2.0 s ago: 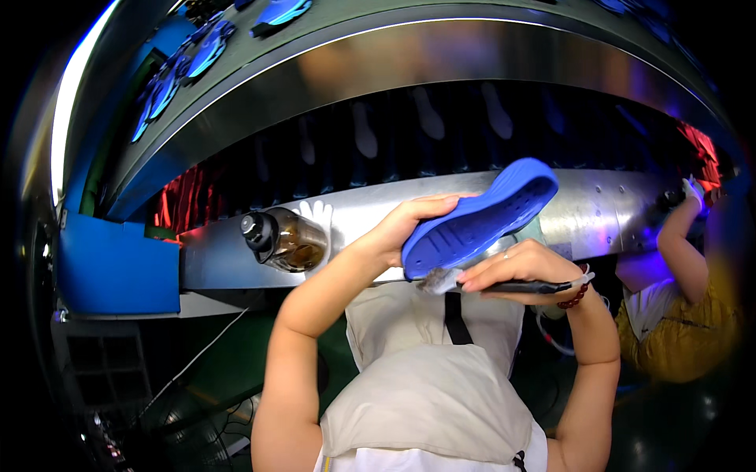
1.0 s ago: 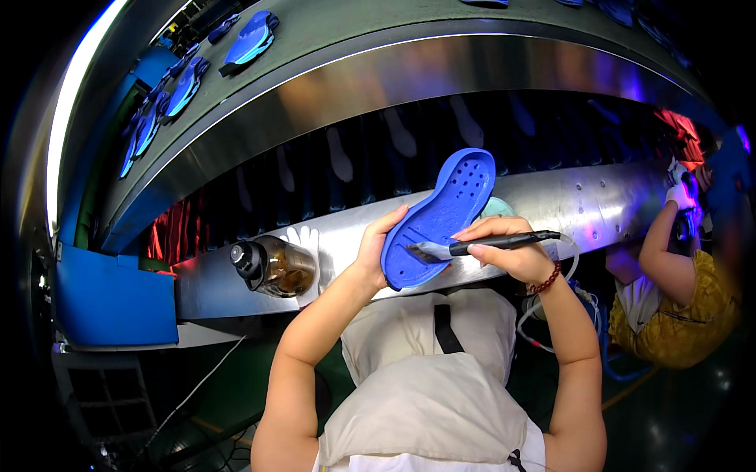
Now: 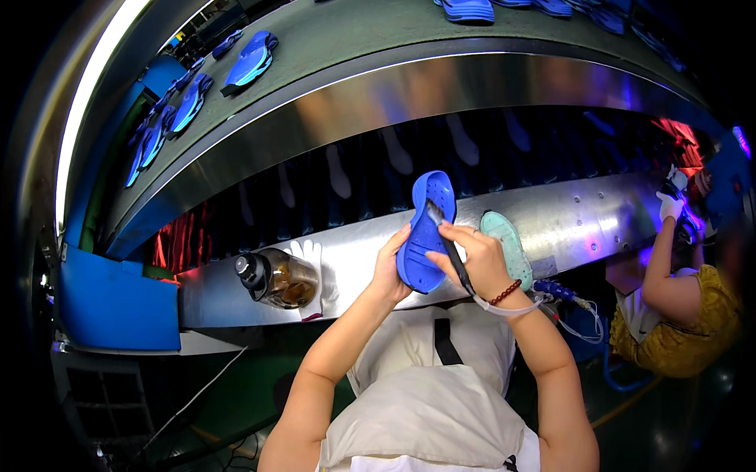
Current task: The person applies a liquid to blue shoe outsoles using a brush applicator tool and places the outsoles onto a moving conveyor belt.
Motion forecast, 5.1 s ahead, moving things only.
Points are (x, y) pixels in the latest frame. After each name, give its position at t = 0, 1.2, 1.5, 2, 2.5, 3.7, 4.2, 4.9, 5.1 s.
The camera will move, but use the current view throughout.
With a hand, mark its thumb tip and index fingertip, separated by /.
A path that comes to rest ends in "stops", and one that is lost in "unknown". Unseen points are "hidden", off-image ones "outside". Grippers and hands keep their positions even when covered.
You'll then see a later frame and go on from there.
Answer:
blue shoe outsole: (426, 232) (331, 27) stops
blue shoe outsole: (467, 8) outside (436, 26) (378, 244) (442, 260) (398, 238) (378, 218) (439, 198) (457, 217)
black-handled brush applicator: (450, 248) (521, 225) (532, 228) (531, 230) (478, 223) (492, 287) (488, 293) (478, 278) (491, 268)
left hand: (405, 225)/(431, 221) (491, 25)/(461, 1) (412, 24)/(403, 29) (348, 257)/(409, 234) (396, 240)/(456, 239) (340, 232)/(422, 217) (316, 223)/(398, 191) (393, 220)/(442, 210) (417, 223)/(449, 221)
right hand: (434, 257)/(445, 232) (522, 226)/(518, 214) (532, 228)/(528, 217) (532, 228)/(527, 220) (471, 224)/(467, 217) (469, 296)/(463, 282) (476, 306)/(468, 290) (470, 288)/(464, 274) (479, 290)/(470, 276)

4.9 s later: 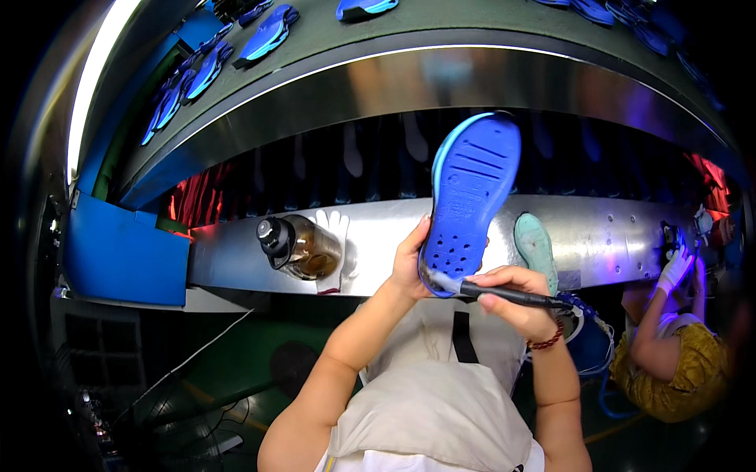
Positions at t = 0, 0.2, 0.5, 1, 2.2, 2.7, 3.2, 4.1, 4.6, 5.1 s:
blue shoe outsole: (469, 201) (484, 223) (485, 259) (466, 263) (428, 233) (429, 217) (453, 189) (488, 244) (471, 252) (469, 224)
black-handled brush applicator: (494, 293) (509, 286) (515, 298) (533, 302) (495, 307) (504, 274) (497, 277) (523, 300) (531, 269) (503, 246)
left hand: (417, 216)/(469, 212) (442, 223)/(474, 223) (461, 249)/(481, 257) (438, 247)/(456, 257) (373, 205)/(443, 193) (376, 179)/(445, 174) (427, 196)/(456, 184) (464, 221)/(486, 230) (451, 231)/(466, 240) (435, 217)/(465, 221)
right hand: (484, 301)/(480, 285) (492, 305)/(486, 290) (500, 310)/(493, 295) (516, 313)/(507, 301) (481, 310)/(474, 294) (500, 279)/(497, 268) (488, 285)/(484, 270) (511, 305)/(500, 294) (524, 283)/(514, 269) (492, 242)/(489, 241)

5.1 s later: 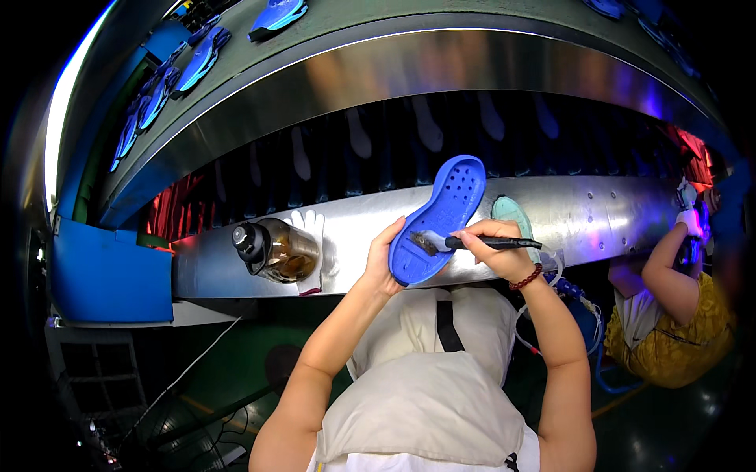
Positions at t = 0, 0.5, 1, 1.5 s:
blue shoe outsole: (438, 221) (426, 226) outside outside
black-handled brush applicator: (475, 242) (471, 242) (528, 241) (532, 230)
left hand: (402, 217)/(435, 218) (398, 221)/(426, 221) outside outside
right hand: (463, 239)/(460, 237) (460, 237)/(460, 232) (532, 236)/(524, 230) (534, 223)/(526, 222)

